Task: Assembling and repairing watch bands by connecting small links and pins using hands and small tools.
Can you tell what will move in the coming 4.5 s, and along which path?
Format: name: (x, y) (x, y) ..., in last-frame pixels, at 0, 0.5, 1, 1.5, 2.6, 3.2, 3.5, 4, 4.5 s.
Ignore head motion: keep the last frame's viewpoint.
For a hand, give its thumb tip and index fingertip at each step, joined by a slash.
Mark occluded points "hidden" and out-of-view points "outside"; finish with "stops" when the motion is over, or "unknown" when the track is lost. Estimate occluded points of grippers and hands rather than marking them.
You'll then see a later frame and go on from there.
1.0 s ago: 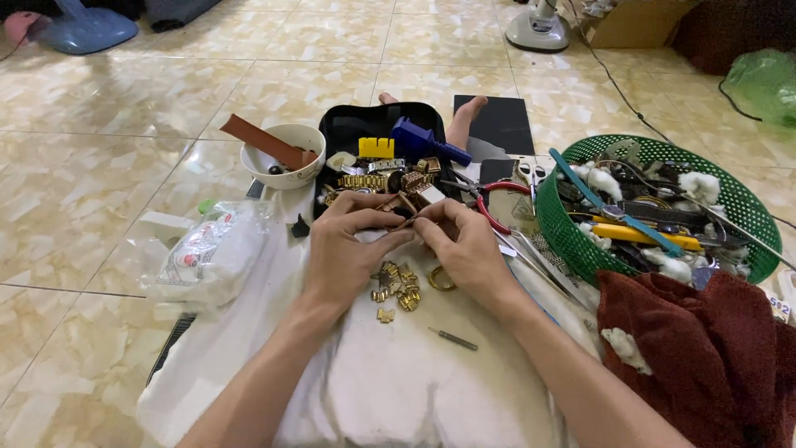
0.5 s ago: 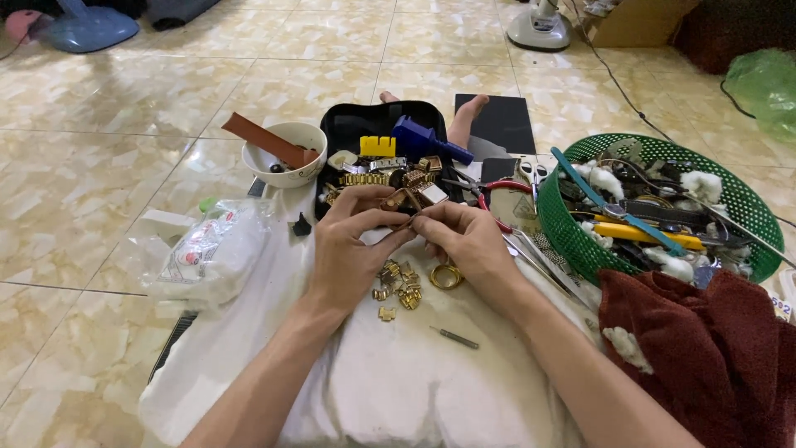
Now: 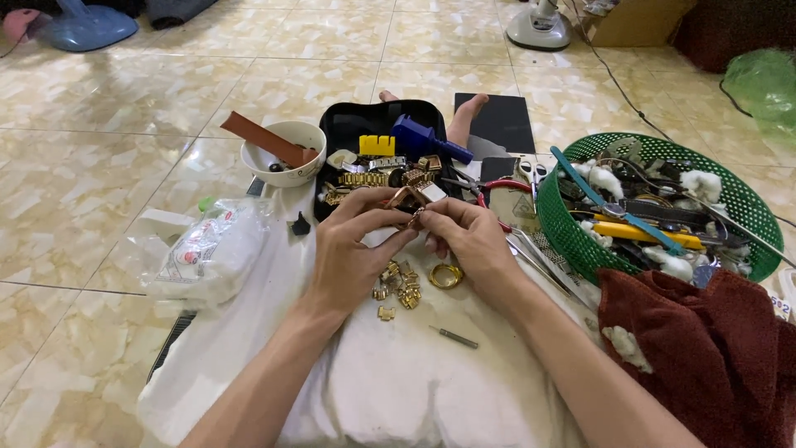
left hand: (414, 230)/(412, 217) (418, 242)/(409, 190) (423, 242)/(409, 195) stops

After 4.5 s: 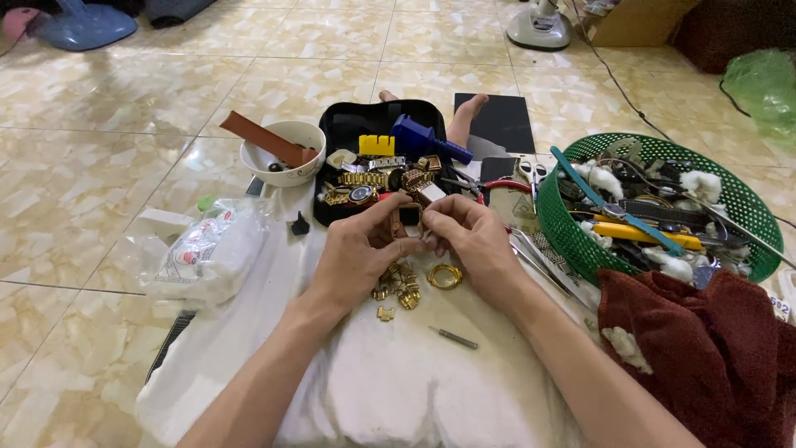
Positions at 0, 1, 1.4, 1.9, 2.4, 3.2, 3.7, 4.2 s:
left hand: (425, 244)/(411, 200) (423, 239)/(407, 208) (422, 244)/(411, 212) (422, 250)/(412, 215) (420, 245)/(409, 210) (420, 246)/(410, 210) (421, 231)/(395, 186) (418, 221)/(397, 192)
right hand: (430, 215)/(425, 213) (408, 231)/(413, 222) (412, 231)/(416, 229) (414, 230)/(414, 226) (413, 233)/(417, 224) (416, 229)/(413, 220) (419, 217)/(409, 221) (423, 221)/(413, 213)

